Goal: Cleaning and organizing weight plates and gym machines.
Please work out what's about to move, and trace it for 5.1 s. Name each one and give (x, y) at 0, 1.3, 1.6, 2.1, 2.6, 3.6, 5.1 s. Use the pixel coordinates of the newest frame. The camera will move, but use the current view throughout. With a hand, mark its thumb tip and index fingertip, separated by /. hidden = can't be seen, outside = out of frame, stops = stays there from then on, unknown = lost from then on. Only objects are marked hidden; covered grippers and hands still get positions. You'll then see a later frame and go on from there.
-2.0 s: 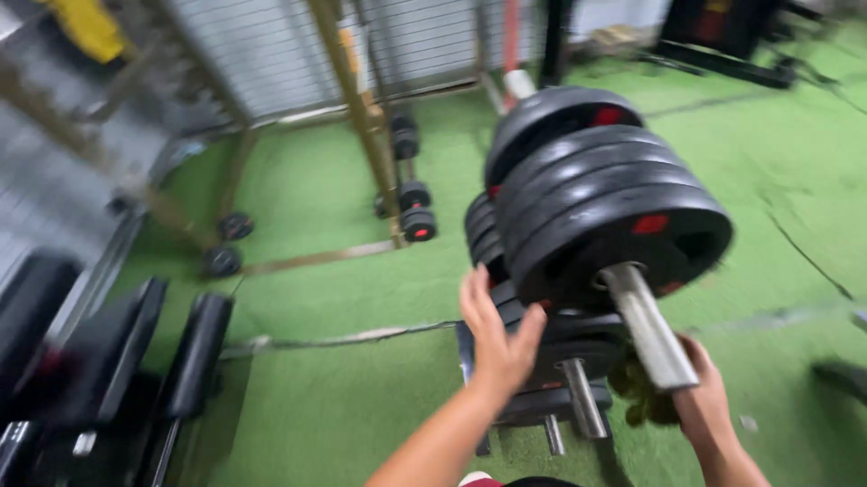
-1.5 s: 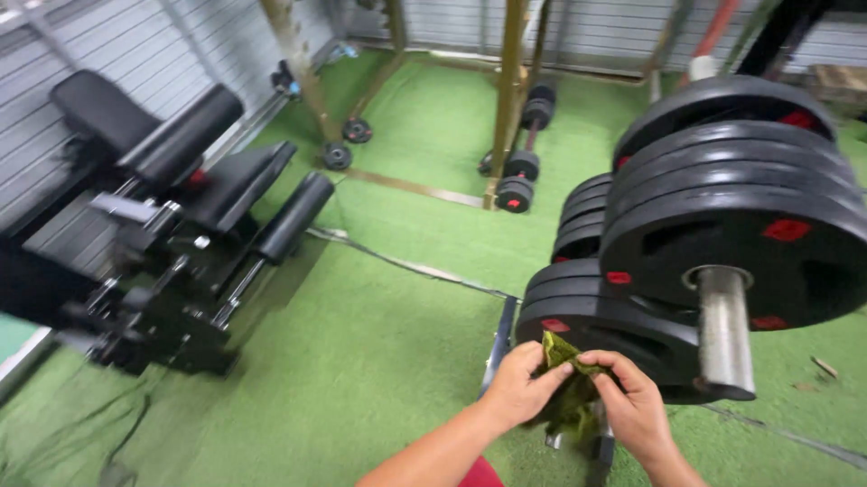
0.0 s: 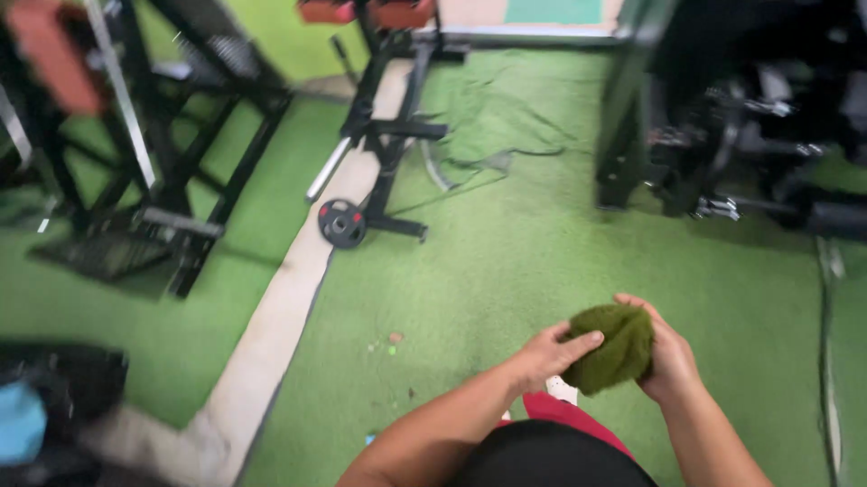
olive green cleaning cloth: (610, 348) (343, 241) (328, 180) (280, 125) (251, 155) (310, 178) hidden
black weight plate with red labels: (341, 223) (341, 223) (341, 223) (341, 223) (341, 223) (323, 236) (312, 223)
left hand: (597, 337)/(603, 337) (328, 228)/(323, 230) (293, 190)/(290, 190) (242, 166)/(240, 169) (229, 172)/(228, 173) (272, 231)/(264, 232) unknown
right hand: (639, 314)/(620, 299) (346, 215)/(339, 230) (328, 168)/(319, 161) (279, 93)/(276, 107) (255, 135)/(256, 140) (291, 193)/(299, 183) (278, 154)/(277, 151)

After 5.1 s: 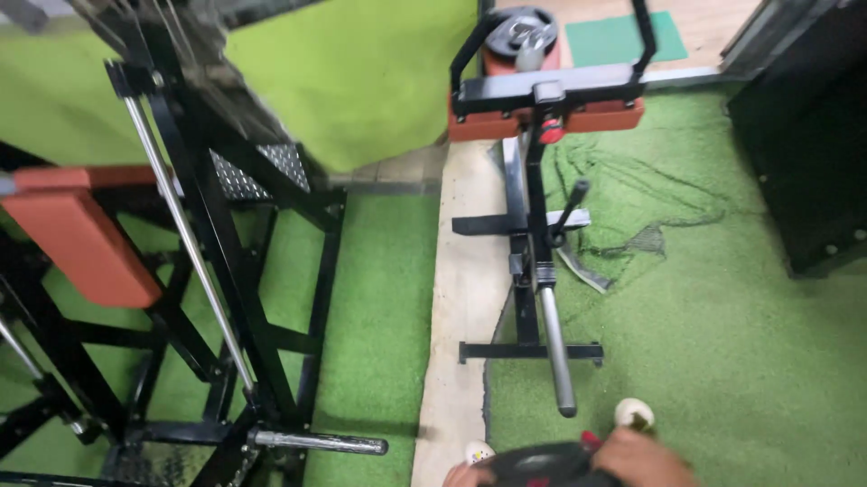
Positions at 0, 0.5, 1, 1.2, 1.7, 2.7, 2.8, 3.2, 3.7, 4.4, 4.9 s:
olive green cleaning cloth: hidden hidden hidden hidden hidden hidden hidden hidden (527, 2) outside outside
black weight plate with red labels: (539, 467) (770, 383) outside outside (665, 45) (567, 38) (567, 40) (550, 53) (540, 65) (550, 50) outside
translucent grey spray bottle: (531, 54) (531, 54) (531, 54) (531, 54) (531, 54) (531, 54) (531, 54) (531, 54) (531, 54) (531, 54) (529, 17)
right hand: (613, 478)/(601, 467) outside outside outside outside (551, 0)/(531, 4) (548, 4)/(529, 9) (525, 20)/(511, 24) (508, 45)/(497, 46) outside outside

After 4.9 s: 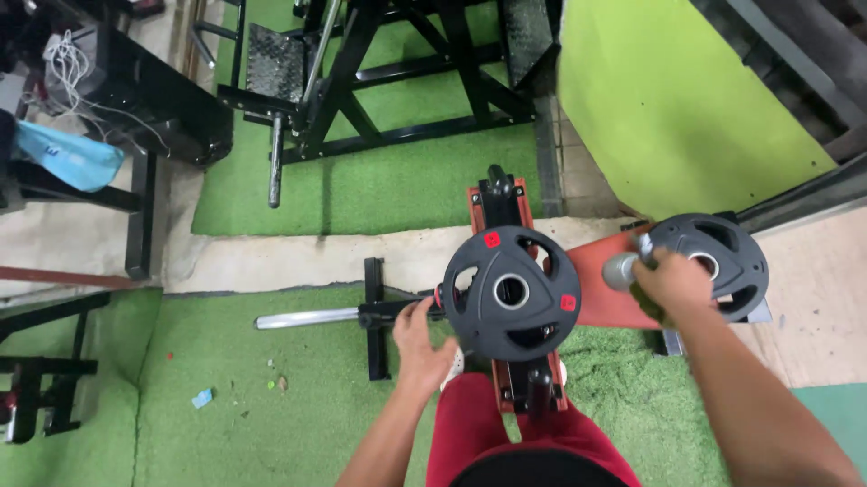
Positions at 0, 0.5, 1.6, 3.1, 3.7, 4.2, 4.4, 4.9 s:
olive green cleaning cloth: (649, 302) (563, 412) (502, 302) (527, 352) (527, 303) (486, 294) (510, 333) (502, 316)
translucent grey spray bottle: (626, 268) (539, 329) (471, 414) (472, 432) (486, 403) (484, 410) (478, 414) (482, 405)
left hand: (450, 338)/(428, 297) (531, 378)/(508, 306) (481, 389)/(446, 356) (487, 391)/(463, 364) (502, 361)/(479, 347) (497, 365)/(471, 344) (494, 371)/(473, 348) (510, 367)/(489, 339)
right hand: (635, 267)/(653, 263) (532, 356)/(543, 335) (495, 343)/(466, 312) (552, 373)/(524, 365) (545, 318)/(526, 295) (503, 312)/(480, 293) (531, 347)/(502, 334) (529, 336)/(502, 317)

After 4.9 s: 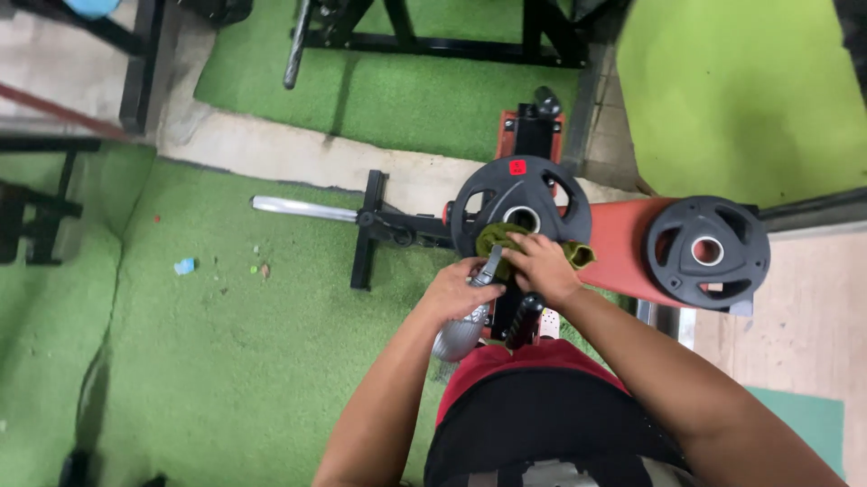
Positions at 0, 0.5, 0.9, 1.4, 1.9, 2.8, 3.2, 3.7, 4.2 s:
olive green cleaning cloth: (507, 245) (607, 252) (588, 250) (530, 176) (513, 168) (514, 252) (576, 247) (603, 227) (568, 197)
translucent grey spray bottle: (462, 322) (492, 311) (510, 295) (485, 305) (455, 314) (433, 331) (443, 325) (480, 293) (497, 284)
left hand: (501, 292)/(487, 263) (542, 289)/(529, 266) (555, 274)/(529, 253) (527, 271)/(505, 251) (487, 271)/(468, 254) (466, 290)/(448, 270) (487, 289)/(470, 263) (530, 264)/(507, 254) (545, 258)/(520, 240)
right hand: (527, 272)/(507, 246) (616, 267)/(615, 240) (601, 276)/(594, 247) (532, 196)/(521, 168) (522, 188)/(509, 165) (511, 302)/(494, 293) (595, 278)/(576, 257) (607, 250)/(598, 227) (586, 216)/(571, 191)

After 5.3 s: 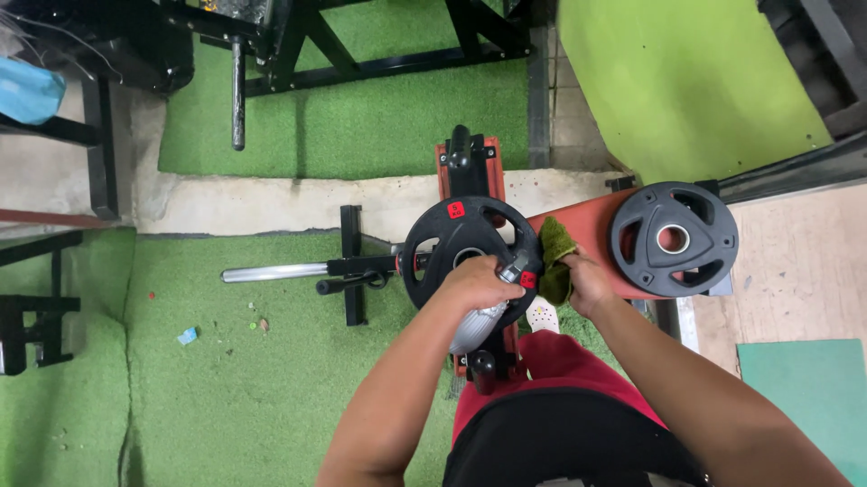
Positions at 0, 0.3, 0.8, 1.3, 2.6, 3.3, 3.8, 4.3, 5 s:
olive green cleaning cloth: (555, 260) (592, 253) (645, 237) (573, 236) (492, 239) (478, 197) (434, 236) (433, 222) (516, 268)
translucent grey spray bottle: (481, 318) (524, 271) (626, 251) (556, 253) (552, 243) stops
left hand: (522, 292)/(497, 274) (565, 268)/(551, 228) (620, 281)/(618, 196) (454, 317)/(437, 261) (446, 319)/(432, 267) (448, 322)/(429, 270) (450, 322)/(397, 269) (451, 325)/(392, 271) (456, 338)/(420, 263)
right hand: (561, 255)/(554, 240) (611, 230)/(582, 224) (637, 228)/(645, 207) (562, 250)/(584, 228) (496, 253)/(502, 237) (484, 214)/(486, 198) (446, 254)/(433, 241) (447, 234)/(435, 223) (543, 305)/(520, 305)

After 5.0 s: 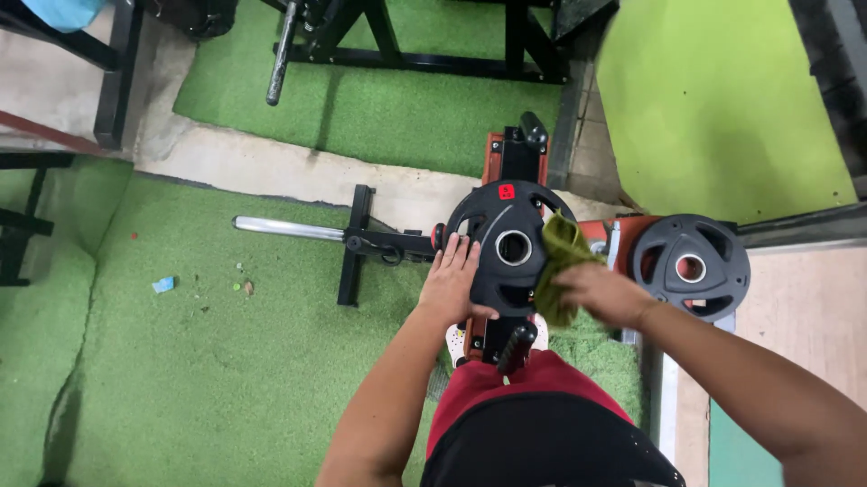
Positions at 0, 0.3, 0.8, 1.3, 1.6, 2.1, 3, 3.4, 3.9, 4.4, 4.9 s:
olive green cleaning cloth: (561, 265) (506, 222) (557, 214) (579, 265) (571, 259) (495, 190) (73, 485) outside outside outside outside
black weight plate with red labels: (513, 248) (513, 249) (511, 248) (518, 246) (499, 260) (409, 260) outside outside outside outside outside
left hand: (496, 319)/(473, 240) (486, 318)/(474, 243) (492, 299)/(469, 241) (464, 241)/(453, 224) (447, 260)/(441, 243) (295, 325)/(321, 307) outside outside outside outside outside
right hand: (582, 305)/(558, 302) (520, 242)/(503, 228) (568, 224)/(572, 201) (587, 235)/(579, 242) (576, 229)/(563, 234) (510, 170)/(475, 158) outside outside outside outside outside

